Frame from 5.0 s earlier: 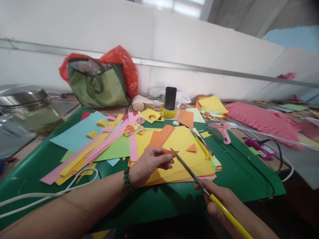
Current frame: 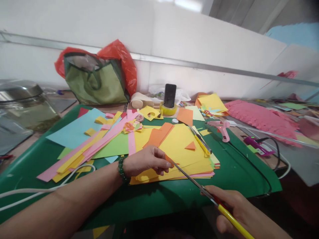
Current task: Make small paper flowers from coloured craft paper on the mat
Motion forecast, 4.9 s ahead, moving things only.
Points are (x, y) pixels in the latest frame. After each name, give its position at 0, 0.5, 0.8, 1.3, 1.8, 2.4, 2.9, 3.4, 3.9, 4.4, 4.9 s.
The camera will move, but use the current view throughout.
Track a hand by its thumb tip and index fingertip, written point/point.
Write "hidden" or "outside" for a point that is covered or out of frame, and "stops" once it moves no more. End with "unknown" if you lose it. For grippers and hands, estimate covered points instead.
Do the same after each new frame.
left hand: (176, 169)/(172, 170) (174, 170)/(171, 171) (174, 170)/(170, 171) (177, 170)/(170, 172) (179, 163)/(172, 168) (179, 161)/(173, 168) (180, 162)/(173, 168) (178, 160)/(174, 166) (180, 162)/(175, 167) stops

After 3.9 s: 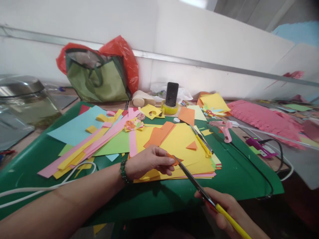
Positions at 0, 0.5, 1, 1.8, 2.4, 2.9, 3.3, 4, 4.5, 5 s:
yellow-handled scissors: (210, 199) (211, 200) (211, 200) (211, 204) (212, 207) (213, 206) (212, 206) (212, 206) stops
small folded orange paper piece: (175, 160) (176, 161) (175, 161) (171, 165) (169, 169) (171, 167) (170, 168) (171, 168) (173, 166) (176, 163)
left hand: (182, 162)/(176, 166) (182, 162)/(178, 166) (181, 164)/(176, 168) (178, 170)/(171, 173) (177, 176)/(165, 178) (177, 170)/(168, 173) (177, 172)/(166, 175) (177, 171)/(168, 175) (178, 168)/(172, 173) (181, 164)/(174, 170)
right hand: (219, 220)/(196, 200) (218, 222)/(196, 203) (219, 224)/(195, 204) (223, 229)/(201, 215) (217, 233)/(204, 223) (223, 234)/(203, 218) (219, 234)/(204, 220) (222, 230)/(204, 219) (221, 229)/(201, 211) (222, 225)/(196, 205)

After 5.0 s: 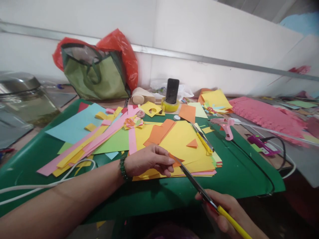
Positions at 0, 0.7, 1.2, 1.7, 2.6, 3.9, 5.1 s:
right hand: (222, 224)/(195, 203) (221, 221)/(193, 202) (218, 218)/(193, 203) (220, 221)/(192, 203) (220, 223)/(193, 203) (219, 223)/(194, 205) (218, 222)/(193, 204)

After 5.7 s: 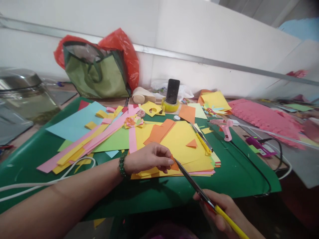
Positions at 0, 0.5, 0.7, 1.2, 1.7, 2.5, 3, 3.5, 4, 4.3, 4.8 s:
small folded orange paper piece: (174, 164) (173, 165) (171, 166) (170, 167) (170, 168) (168, 172) (169, 172) (174, 168) stops
left hand: (181, 165)/(170, 165) (179, 167)/(168, 167) (179, 170)/(167, 168) (177, 170)/(168, 167) (177, 171)/(167, 168) (176, 174)/(166, 172) (175, 175)/(166, 173) (178, 172)/(171, 173) (179, 169)/(171, 173) (180, 170)/(171, 172) (180, 172)/(170, 170)
right hand: (220, 224)/(194, 204) (220, 226)/(193, 204) (220, 227)/(193, 205) (221, 228)/(194, 205) (219, 233)/(194, 207) (221, 235)/(199, 219) (221, 235)/(199, 220) (225, 236)/(195, 210) (219, 226)/(194, 210) (218, 226)/(193, 210) (225, 233)/(194, 208)

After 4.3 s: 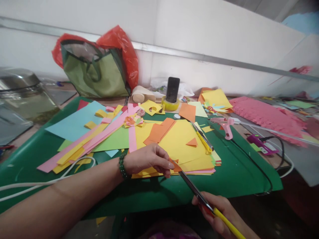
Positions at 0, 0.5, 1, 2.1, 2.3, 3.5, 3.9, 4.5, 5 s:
yellow-handled scissors: (208, 204) (210, 205) (209, 205) (211, 205) (211, 206) (210, 206) (211, 208) (247, 184) (214, 146)
small folded orange paper piece: (175, 167) (175, 167) (172, 169) (171, 170) (171, 170) (171, 172) (170, 175) (172, 153) (172, 145)
left hand: (179, 169)/(171, 172) (179, 171)/(170, 170) (176, 174)/(167, 171) (180, 172)/(170, 166) (179, 173)/(171, 166) (180, 174)/(170, 168) (179, 178)/(168, 170) (176, 152)/(170, 152) (175, 145)/(172, 145)
right hand: (218, 225)/(193, 209) (225, 233)/(194, 207) (224, 234)/(195, 208) (224, 234)/(198, 209) (223, 232)/(198, 210) (223, 234)/(196, 209) (222, 238)/(197, 211) (253, 200)/(222, 168) (196, 150)/(196, 142)

